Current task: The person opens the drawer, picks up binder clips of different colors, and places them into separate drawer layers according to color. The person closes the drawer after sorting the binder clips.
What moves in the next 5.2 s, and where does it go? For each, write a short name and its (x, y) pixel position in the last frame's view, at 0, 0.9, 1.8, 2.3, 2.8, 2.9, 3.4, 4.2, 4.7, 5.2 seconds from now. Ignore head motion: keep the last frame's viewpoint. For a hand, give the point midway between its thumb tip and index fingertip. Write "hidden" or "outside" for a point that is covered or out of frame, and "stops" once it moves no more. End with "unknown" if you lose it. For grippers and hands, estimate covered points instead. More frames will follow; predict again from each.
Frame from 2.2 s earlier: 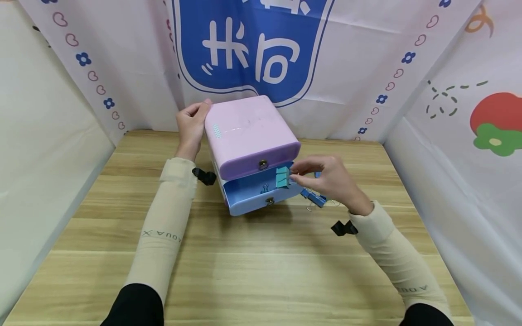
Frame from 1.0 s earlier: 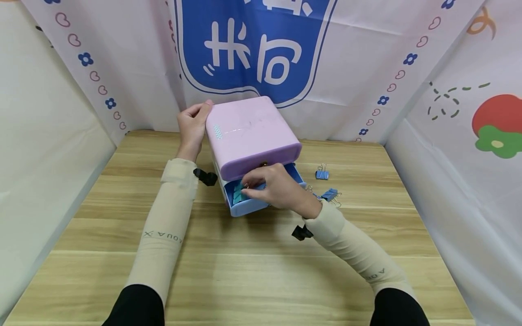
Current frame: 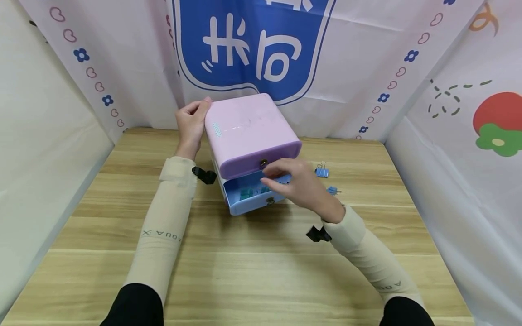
light blue drawer: (260, 193) (263, 191) (264, 191) (262, 188) (259, 182) stops
right hand: (256, 180) (265, 207) (260, 205) (258, 199) (254, 189) (254, 187) (253, 185) (254, 186) (254, 196) (252, 196)

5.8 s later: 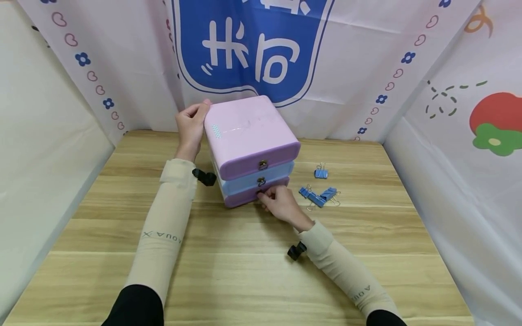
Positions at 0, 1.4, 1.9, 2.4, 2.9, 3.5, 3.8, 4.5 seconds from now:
purple drawer: (255, 197) (262, 205) stops
blue binder clip: (316, 200) (316, 200) (316, 200) (316, 200) (313, 197) (315, 200) (314, 196) (296, 188)
right hand: (253, 199) (267, 226) (292, 214) (310, 201) (308, 200) (312, 194) (315, 190) (301, 182)

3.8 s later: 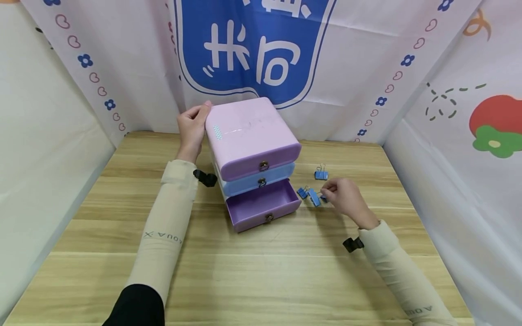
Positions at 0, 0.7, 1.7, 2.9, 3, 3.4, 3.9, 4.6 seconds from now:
blue binder clip: (314, 197) (296, 189) (269, 200) stops
right hand: (315, 191) (301, 183) (269, 194) (311, 186) (317, 186) (334, 189) (331, 195) (327, 191)

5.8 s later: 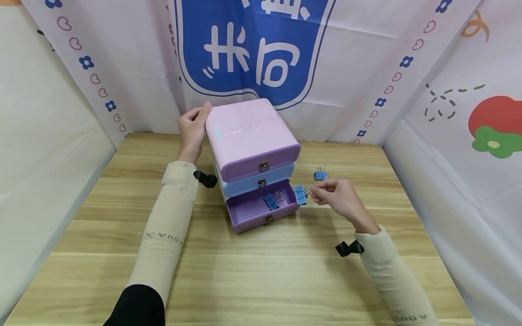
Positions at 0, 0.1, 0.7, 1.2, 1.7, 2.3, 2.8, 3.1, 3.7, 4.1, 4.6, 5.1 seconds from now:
blue binder clip: (300, 195) (297, 195) (271, 197) (258, 203) (251, 208) (249, 213) stops
right hand: (304, 189) (300, 189) (274, 190) (260, 195) (250, 200) (246, 204) (273, 194) (292, 185) (302, 186) (299, 187) (299, 189) (303, 185)

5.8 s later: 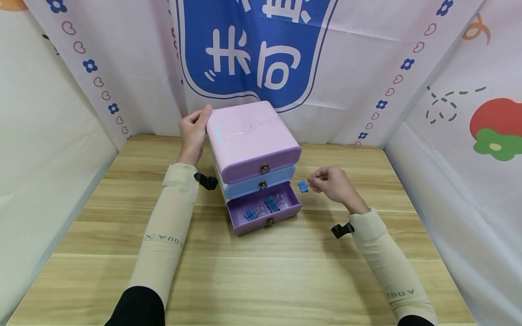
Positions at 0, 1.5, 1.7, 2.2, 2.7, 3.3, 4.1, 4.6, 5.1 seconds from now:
blue binder clip: (303, 187) (287, 202) (281, 206) stops
right hand: (301, 181) (281, 197) (285, 194) (304, 180) (323, 169) (321, 165) (314, 168) (315, 174) (317, 176)

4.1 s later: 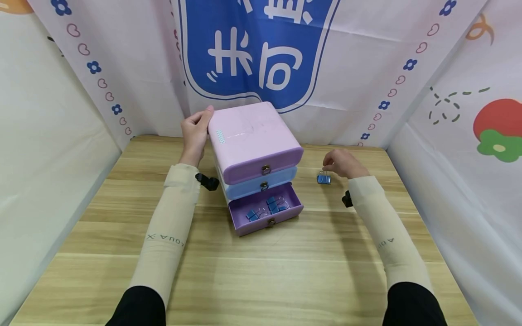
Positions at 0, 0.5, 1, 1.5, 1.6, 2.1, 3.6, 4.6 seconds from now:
blue binder clip: (324, 178) (322, 182) (321, 185) (314, 183) (313, 183) (300, 190) (243, 212) (244, 220)
right hand: (316, 169) (316, 175) (318, 176) (313, 176) (312, 175) (300, 181) (243, 204) (247, 203)

